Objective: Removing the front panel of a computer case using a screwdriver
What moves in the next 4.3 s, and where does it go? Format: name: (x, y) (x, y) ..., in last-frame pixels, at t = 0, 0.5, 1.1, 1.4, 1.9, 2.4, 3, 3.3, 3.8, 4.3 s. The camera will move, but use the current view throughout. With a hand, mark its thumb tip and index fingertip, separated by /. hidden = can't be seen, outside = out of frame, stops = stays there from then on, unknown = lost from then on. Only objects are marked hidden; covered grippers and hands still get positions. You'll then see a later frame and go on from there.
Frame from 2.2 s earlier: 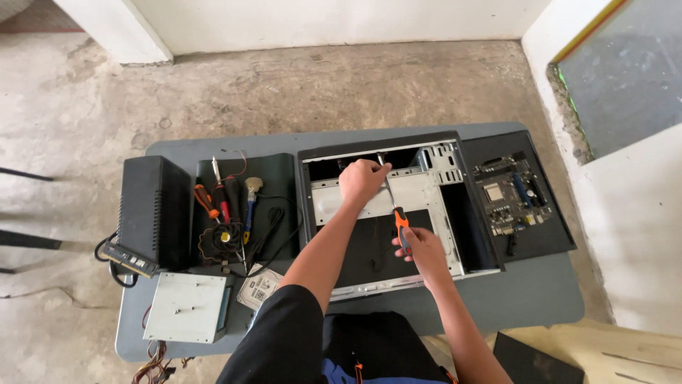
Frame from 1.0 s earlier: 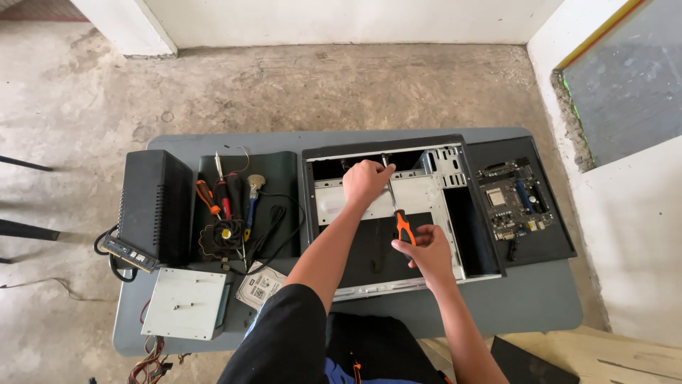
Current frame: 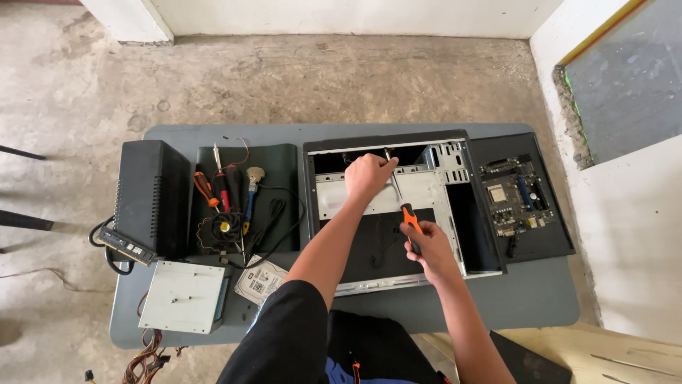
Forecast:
right hand: (401, 225)/(412, 226) (404, 220)/(407, 225) (404, 228)/(408, 225) (405, 228)/(408, 224) (409, 227)/(410, 221) (409, 225)/(410, 221) (412, 225)/(410, 222) (417, 221)/(403, 222) (413, 219)/(410, 216) (398, 228)/(413, 215)

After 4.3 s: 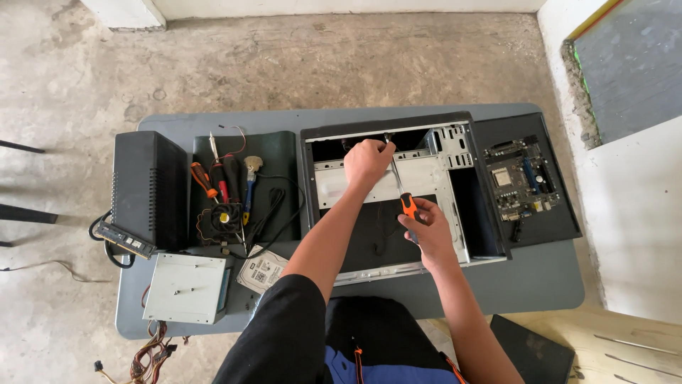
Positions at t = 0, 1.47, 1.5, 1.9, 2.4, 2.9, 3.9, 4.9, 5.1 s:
orange and black long screwdriver: (407, 201) (478, 194) (476, 192) (472, 185) stops
left hand: (387, 147)/(383, 166) (398, 134)/(404, 109) (403, 136)/(408, 109) (429, 145)/(429, 152) (446, 150)/(422, 145) (446, 155)/(430, 159) (447, 155)/(430, 161) (449, 154)/(427, 156) (447, 154)/(427, 155)
right hand: (399, 215)/(414, 202) (479, 203)/(472, 196) (478, 201)/(471, 195) (473, 194)/(466, 189) (476, 194)/(467, 188) (475, 193)/(466, 189) (475, 194)/(465, 189) (467, 190)/(462, 189) (475, 186)/(456, 192)

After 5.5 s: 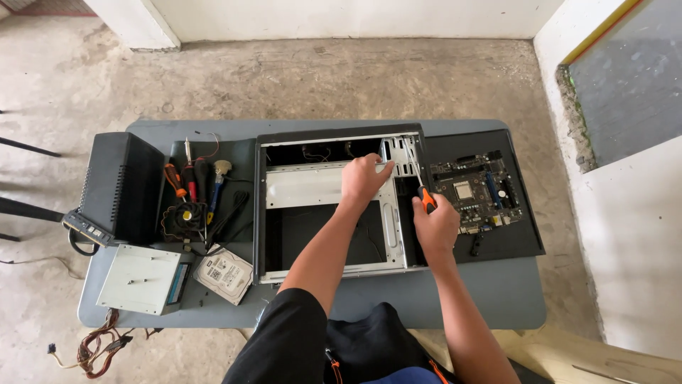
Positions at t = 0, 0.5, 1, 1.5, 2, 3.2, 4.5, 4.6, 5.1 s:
right hand: (418, 201)/(429, 200) (418, 208)/(435, 200) (406, 203)/(422, 203) (412, 202)/(417, 205) (424, 198)/(437, 189) (421, 203)/(437, 201) (426, 203)/(441, 203) (426, 202)/(437, 199) (425, 204)/(442, 191)

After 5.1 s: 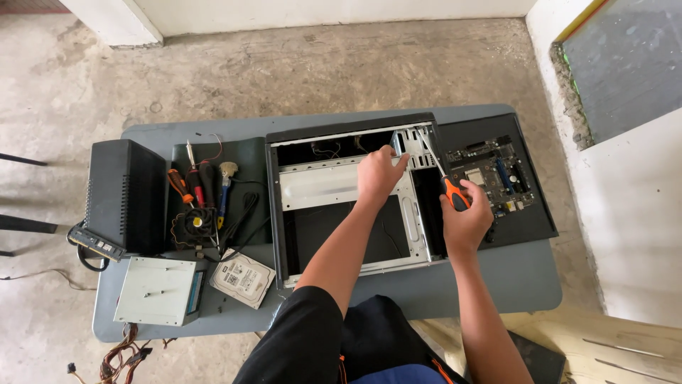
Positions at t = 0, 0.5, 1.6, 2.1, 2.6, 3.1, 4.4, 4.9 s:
right hand: (445, 196)/(461, 182) (446, 193)/(460, 185) (438, 194)/(449, 189) (439, 193)/(449, 188) (438, 192)/(443, 190) (444, 187)/(435, 191) (435, 192)/(447, 179) (441, 191)/(447, 183)

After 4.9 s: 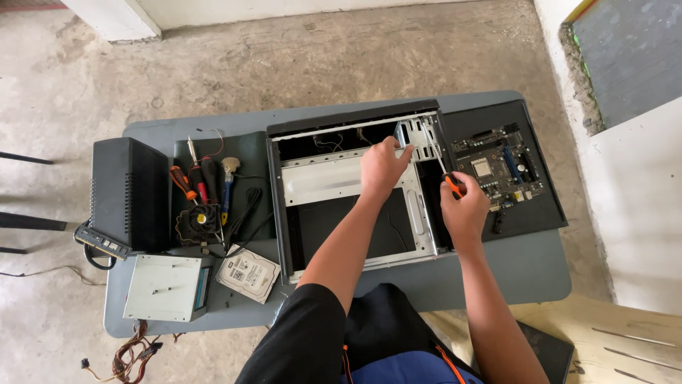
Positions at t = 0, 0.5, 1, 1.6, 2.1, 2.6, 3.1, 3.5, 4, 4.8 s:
orange and black long screwdriver: (449, 179) (450, 183) (453, 187) (520, 249) (450, 262) stops
open metal computer case: (363, 192) (363, 192) (363, 192) (363, 192) (363, 192) (363, 192) (363, 192) (363, 192) (368, 199) (372, 216)
left hand: (412, 150)/(397, 151) (411, 151)/(396, 151) (412, 150)/(397, 150) (372, 124)/(375, 136) (306, 177)/(318, 168) (368, 205)/(383, 183) (439, 263)/(444, 250) (392, 216)/(378, 221) (309, 176)/(331, 179) (312, 192)/(336, 197)
right hand: (446, 184)/(452, 175) (447, 188)/(453, 179) (450, 190)/(456, 182) (517, 248)/(508, 251) (447, 277)/(457, 276) (482, 222)/(467, 223) (412, 205)/(410, 219) (444, 203)/(446, 221) (472, 216)/(477, 250) (463, 139)/(456, 148)

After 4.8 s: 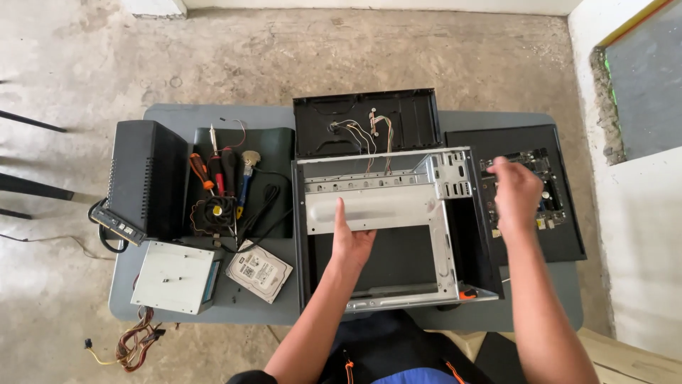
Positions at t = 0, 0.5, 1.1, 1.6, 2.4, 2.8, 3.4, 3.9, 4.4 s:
left hand: (335, 198)/(356, 204) (371, 276)/(370, 271) (365, 269)/(366, 272) (367, 263)/(368, 264) (360, 267)/(358, 272) (362, 269)/(360, 269) (285, 280)/(295, 279) (235, 298)/(244, 294) (244, 306)/(250, 306)
right hand: (498, 163)/(489, 171) (416, 99)/(419, 107) (419, 106)/(421, 109) (414, 94)/(416, 98) (546, 255)/(561, 283) (507, 312)/(531, 330) (325, 255)/(338, 268) (234, 295)/(242, 304) (263, 286)/(257, 290)

